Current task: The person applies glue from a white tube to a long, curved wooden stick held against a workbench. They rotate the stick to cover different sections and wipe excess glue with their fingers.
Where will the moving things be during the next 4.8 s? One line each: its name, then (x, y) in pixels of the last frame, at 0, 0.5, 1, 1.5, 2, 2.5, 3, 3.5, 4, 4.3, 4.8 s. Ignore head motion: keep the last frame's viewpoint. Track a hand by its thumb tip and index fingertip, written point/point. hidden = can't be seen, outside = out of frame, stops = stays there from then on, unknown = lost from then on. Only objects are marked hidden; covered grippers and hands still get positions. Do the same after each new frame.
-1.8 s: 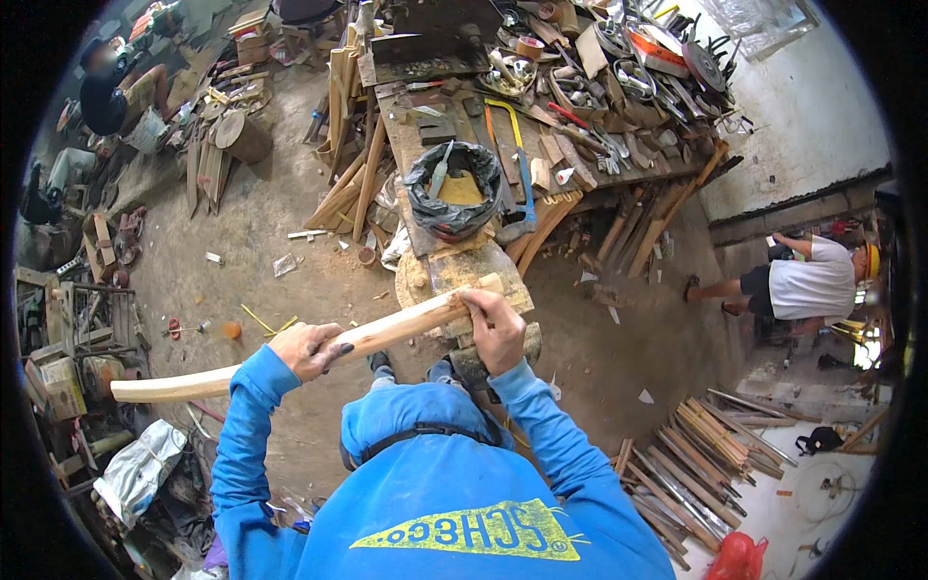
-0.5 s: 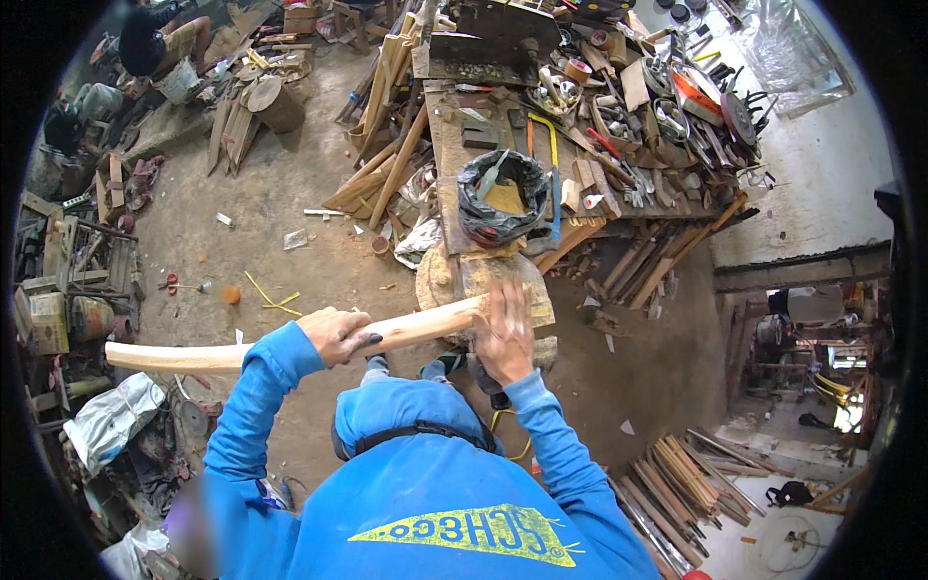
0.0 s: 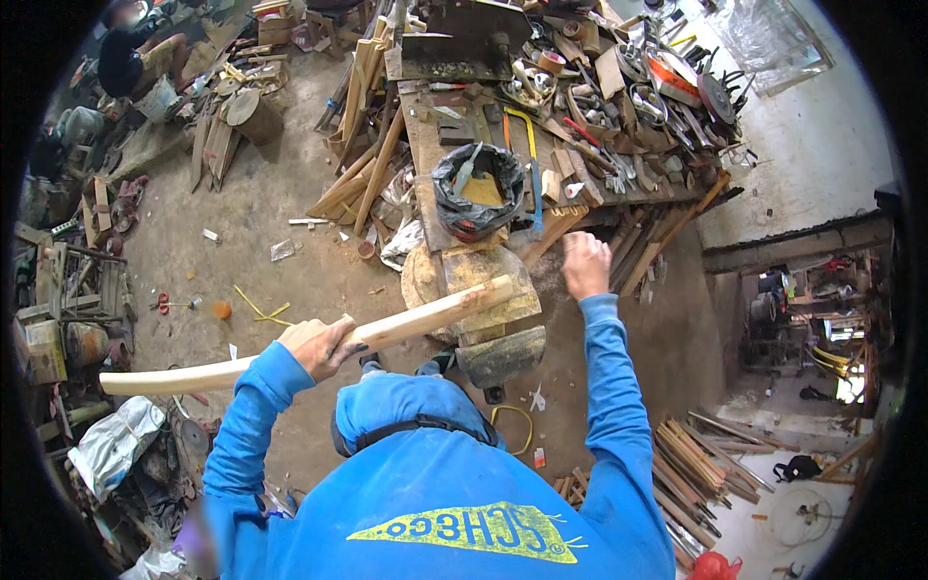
long curved wooden stick: (307, 351) (312, 352) (315, 347) (317, 314) (317, 323) stops
small white glue bottle: (464, 174) (464, 169) (486, 160) (535, 312) (497, 336) (498, 332) (497, 331) (525, 329) (507, 328) stops
left hand: (358, 345)/(346, 332) (358, 343)/(347, 333) (357, 340)/(348, 331) (347, 317)/(340, 299) (349, 328)/(339, 311) stops
right hand: (562, 239)/(570, 235) (464, 179)/(477, 169) (481, 169)/(495, 163) (532, 324)/(540, 311) (493, 339)/(509, 329) (493, 335)/(508, 326) (492, 334)/(505, 325) (524, 336)/(524, 326) (508, 329)/(509, 328) stops

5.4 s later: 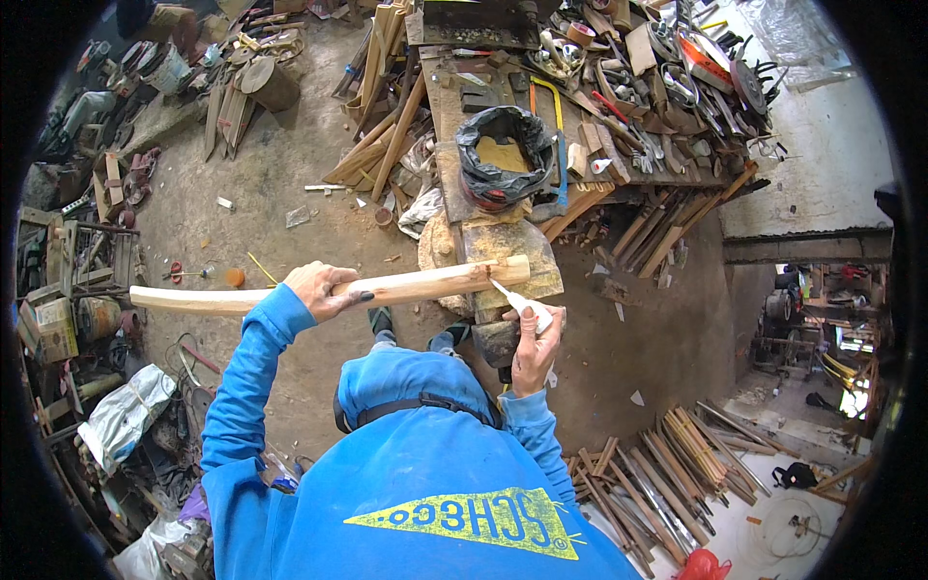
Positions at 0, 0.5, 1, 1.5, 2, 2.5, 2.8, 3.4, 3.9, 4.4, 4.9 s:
long curved wooden stick: (331, 296) (332, 295) (326, 299) (324, 295) (324, 295) (325, 297) (320, 297) (322, 298) (320, 296) (320, 297) (306, 297)
small white glue bottle: (528, 309) (549, 289) (540, 301) (543, 300) (543, 297) (541, 300) (523, 300) (520, 300) (515, 312) (552, 297) (527, 122)
right hand: (530, 307)/(530, 309) (557, 291)/(552, 293) (547, 297)/(543, 300) (548, 295)/(546, 298) (545, 292)/(546, 295) (546, 298)/(543, 299) (525, 296)/(528, 297) (523, 297)/(525, 297) (518, 310)/(519, 306) (562, 296)/(561, 290) (522, 133)/(524, 125)

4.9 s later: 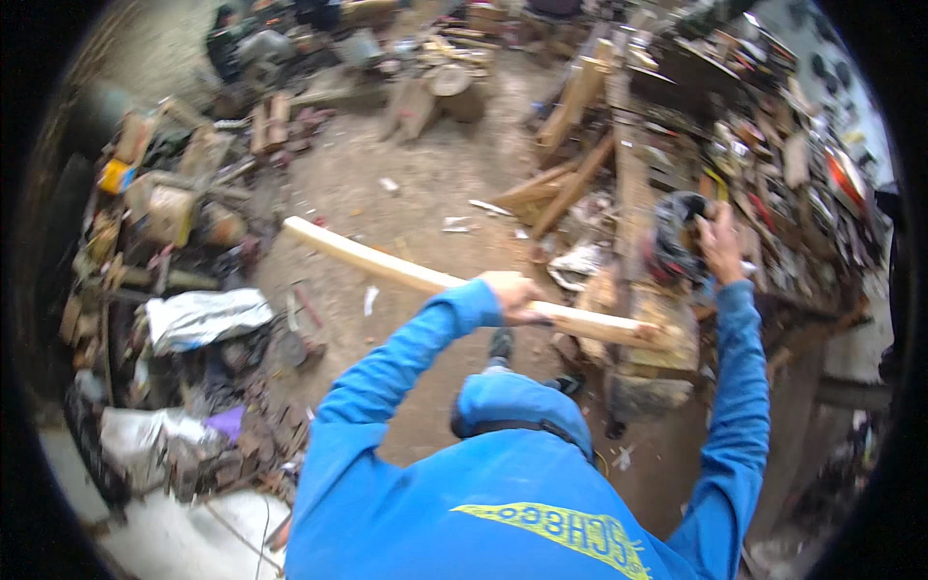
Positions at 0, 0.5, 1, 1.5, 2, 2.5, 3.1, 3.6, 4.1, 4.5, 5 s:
long curved wooden stick: (478, 296) (492, 301) (501, 288) (510, 281) (524, 153) (525, 143) (518, 136) (523, 144) (538, 173) (521, 177) (533, 163)
small white glue bottle: (706, 213) (670, 225) (671, 236) (671, 236) hidden hidden hidden hidden hidden hidden hidden
left hand: (542, 322)/(532, 303) (537, 323)/(524, 306) (541, 312)/(527, 290) (546, 303)/(533, 279) (602, 188)/(577, 174) (607, 183)/(577, 174) (610, 176)/(573, 175) (606, 176)/(566, 179) (597, 195)/(568, 193) (588, 201)/(562, 190) (591, 190)/(580, 170)
right hand: (698, 221)/(701, 214) (679, 231)/(677, 229) (679, 313)/(681, 302) (686, 323)/(689, 313) (706, 214)/(706, 204) (701, 213)/(696, 203) (691, 220)/(688, 203) (707, 229)/(702, 200) (662, 238)/(696, 204) (691, 221)/(703, 206) (714, 254)/(728, 232)

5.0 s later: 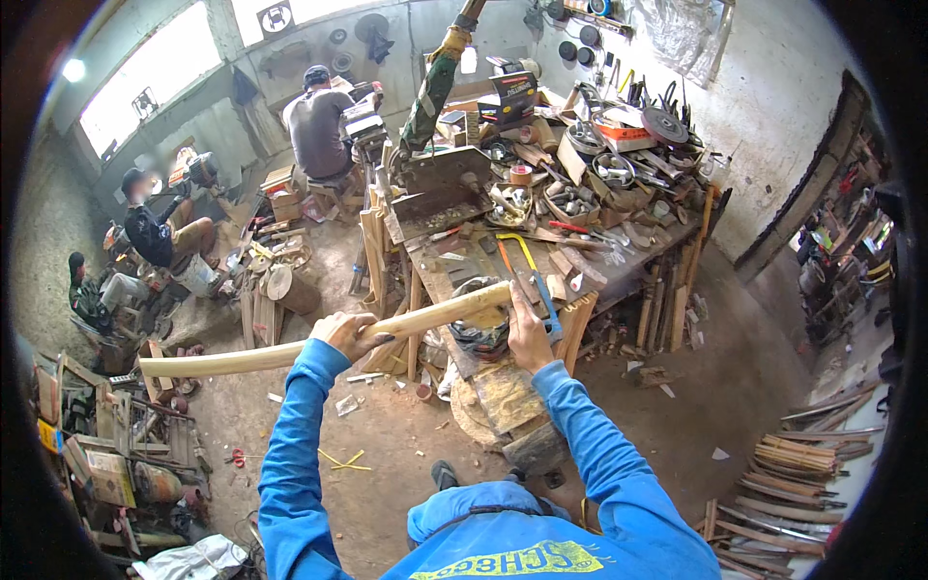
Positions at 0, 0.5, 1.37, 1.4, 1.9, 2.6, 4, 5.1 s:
long curved wooden stick: (336, 345) (325, 345) (380, 384) (380, 386) (445, 444) (434, 461) (306, 281) (514, 449)
left hand: (385, 339)/(373, 328) (361, 344)/(383, 318) (399, 386)/(397, 366) (402, 389)/(400, 372) (427, 459)/(434, 434) (418, 481)/(425, 451) (311, 297)/(310, 278) (353, 467)/(357, 498)
right hand: (514, 309)/(515, 284) (509, 313)/(505, 287) (479, 334)/(480, 306) (478, 344)/(477, 317) (548, 396)/(604, 358) (598, 386)/(589, 375) (498, 370)/(492, 392) (627, 367)/(615, 366)

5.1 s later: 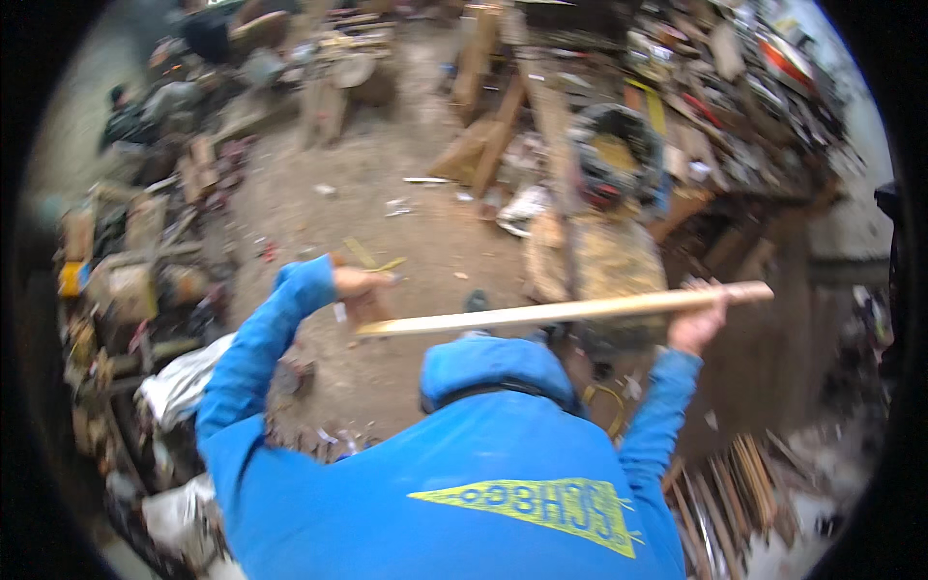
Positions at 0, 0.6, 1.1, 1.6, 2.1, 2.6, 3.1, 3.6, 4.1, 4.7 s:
long curved wooden stick: (566, 312) (624, 302) (630, 311) (620, 293) (581, 306) stops
small white glue bottle: hidden hidden hidden hidden hidden (582, 157) (615, 125) (580, 129) outside hidden
dark metal vise handle: hidden (606, 368) (628, 373) (642, 355) stops
left hand: (397, 286)/(388, 324) (500, 332)/(501, 316) (509, 334)/(509, 316) (497, 317)/(508, 306) (393, 322)/(429, 315) (371, 336)/(357, 326) (603, 146)/(599, 95) (578, 122)/(560, 104) outside unknown
right hand: (724, 293)/(713, 283) (650, 336)/(641, 322) (641, 414)/(640, 400) (646, 342)/(652, 335) (670, 180)/(665, 165) (588, 163)/(584, 151) (625, 128)/(617, 119) (575, 135)/(571, 130) (590, 161)/(586, 149) (589, 146)/(586, 138)

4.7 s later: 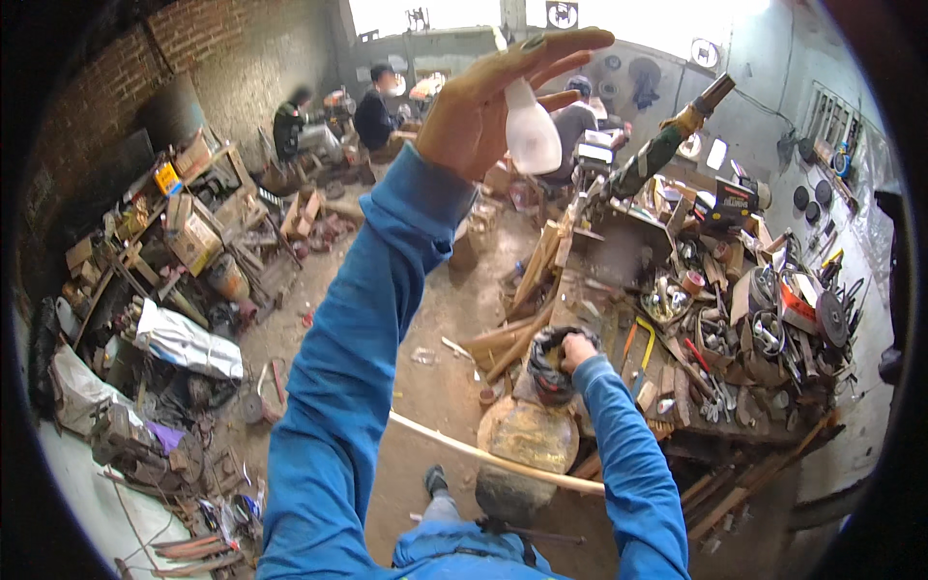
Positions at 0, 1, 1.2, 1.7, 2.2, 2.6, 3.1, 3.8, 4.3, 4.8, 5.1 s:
small white glue bottle: (529, 130) (388, 465) (414, 447) (438, 446) (436, 444) (427, 446) (436, 469) (449, 497) (354, 437) (312, 437) (304, 426)
left hand: (532, 38)/(603, 37) (393, 448)/(401, 464) (423, 432)/(431, 447) (451, 433)/(458, 445) (449, 431)/(455, 444) (440, 430)/(446, 442) (458, 462)/(465, 452) (448, 491)/(468, 460) (363, 432)/(366, 404) (320, 424)/(321, 409) (312, 414)/(316, 402)
right hand: (560, 354)/(561, 348) (623, 497)/(627, 493) (588, 493)/(591, 491) (564, 491)/(568, 488) (653, 504)/(662, 495) (601, 523)/(598, 494) (655, 420)/(659, 404) (571, 356)/(574, 353) (528, 476)/(531, 472) (442, 447)/(441, 442) (374, 416)/(375, 412)

